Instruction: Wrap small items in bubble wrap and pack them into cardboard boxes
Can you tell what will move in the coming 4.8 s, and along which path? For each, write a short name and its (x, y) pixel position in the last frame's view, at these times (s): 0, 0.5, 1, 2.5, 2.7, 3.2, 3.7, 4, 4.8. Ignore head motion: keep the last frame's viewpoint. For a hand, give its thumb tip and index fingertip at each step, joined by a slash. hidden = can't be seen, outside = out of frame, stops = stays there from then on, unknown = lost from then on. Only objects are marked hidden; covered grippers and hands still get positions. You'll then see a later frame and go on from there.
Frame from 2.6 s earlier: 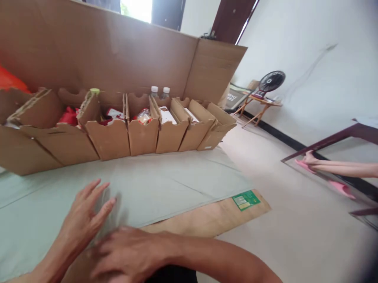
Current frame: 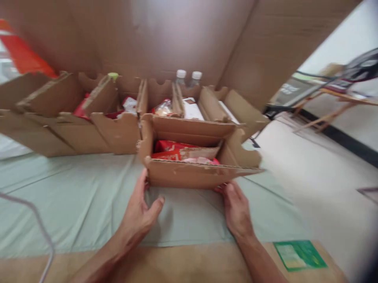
cardboard box of red snack packets: (192, 157) (200, 148) stops
bubble wrap strip: hidden hidden hidden (72, 239) (98, 236) (129, 238) (126, 230) (122, 212) (122, 215)
left hand: (162, 196)/(150, 169) (147, 245)/(150, 231) (28, 222)/(36, 202) (31, 226)/(47, 205) (64, 229)/(73, 214) (96, 197)/(100, 184) outside/(99, 268) (96, 242)/(101, 223) (96, 244)/(104, 230)

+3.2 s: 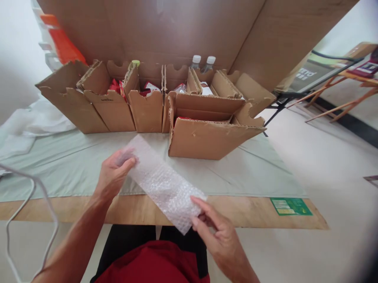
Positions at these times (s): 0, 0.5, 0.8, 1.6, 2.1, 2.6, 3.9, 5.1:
cardboard box of red snack packets: (210, 128) (210, 128) (210, 128) (210, 128) (210, 128) (210, 128) (203, 142) (186, 159)
bubble wrap strip: (162, 184) (154, 184) (151, 170) (150, 171) (148, 172) (147, 170) (257, 82) (181, 164)
left hand: (136, 156)/(135, 150) (126, 221)/(143, 202) (138, 187)/(140, 175) (138, 188)/(143, 180) (138, 192)/(143, 182) (132, 183)/(126, 169) (182, 148)/(191, 145) unknown
right hand: (192, 217)/(185, 198) (163, 233)/(156, 218) (173, 215)/(175, 187) (161, 185)/(154, 182) (159, 185)/(151, 181) (155, 181)/(151, 175) (259, 104)/(262, 102) (223, 171)/(221, 164)

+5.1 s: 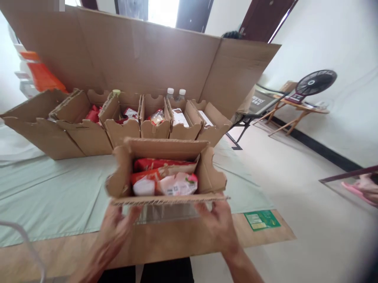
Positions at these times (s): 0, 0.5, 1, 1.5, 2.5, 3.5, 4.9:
cardboard box of red snack packets: (167, 177) (178, 178) (224, 176) (266, 200) (250, 157) (233, 131) (228, 126)
right hand: (191, 191)/(190, 184) (205, 187)/(206, 178) unknown

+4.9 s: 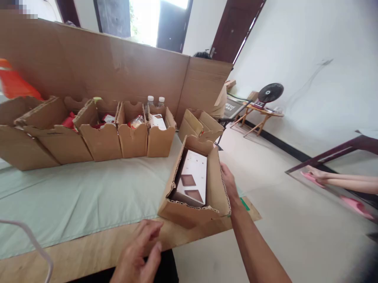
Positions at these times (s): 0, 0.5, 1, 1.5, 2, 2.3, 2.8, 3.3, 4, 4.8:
cardboard box with white carton: hidden (142, 164) (136, 156) (146, 157) (141, 155) (142, 155) (160, 150) (158, 146) stops
bubble wrap strip: hidden hidden hidden hidden hidden hidden hidden hidden outside (66, 209)
white carton with brown squares: (192, 178) (192, 178) (192, 178) (131, 159) (142, 143) stops
left hand: (153, 237)/(159, 220) (125, 189)/(119, 177) (111, 180)/(106, 171) (112, 186)/(109, 169) (110, 185)/(107, 173) (114, 187)/(110, 171) (123, 194)/(119, 170) (56, 212)/(62, 196) (38, 224)/(43, 205) (26, 245)/(49, 219)

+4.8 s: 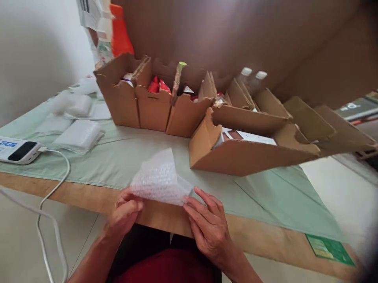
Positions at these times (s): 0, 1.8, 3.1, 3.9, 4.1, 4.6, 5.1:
bubble wrap strip: (161, 181) (193, 195) (185, 208) (173, 189) (170, 176) stops
right hand: (196, 214)/(181, 207) (222, 210)/(215, 198) (209, 248)/(210, 216) (208, 237)/(187, 209) (203, 227)/(200, 203) (179, 209)/(167, 205) (178, 210)/(171, 200)

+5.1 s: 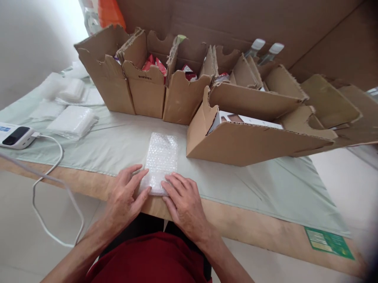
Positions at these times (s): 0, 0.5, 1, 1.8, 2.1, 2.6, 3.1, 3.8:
cardboard box with white carton: (253, 129) (253, 129) (253, 129) (253, 129) (253, 129) (253, 129) (258, 135) (250, 135)
bubble wrap strip: (161, 165) (160, 171) (160, 177) (185, 202) (204, 210) (215, 215) outside (221, 127)
left hand: (145, 184)/(148, 171) (146, 180)/(149, 169) (147, 178)/(149, 168) (174, 205)/(184, 193) (188, 210)/(203, 200) (209, 188)/(219, 160) (215, 144)/(228, 128) (211, 149)/(226, 129)
right hand: (169, 196)/(162, 187) (167, 194)/(164, 181) (167, 188)/(165, 176) (188, 220)/(191, 186) (220, 212)/(216, 206) (233, 214)/(225, 208) outside (218, 118)/(223, 128)

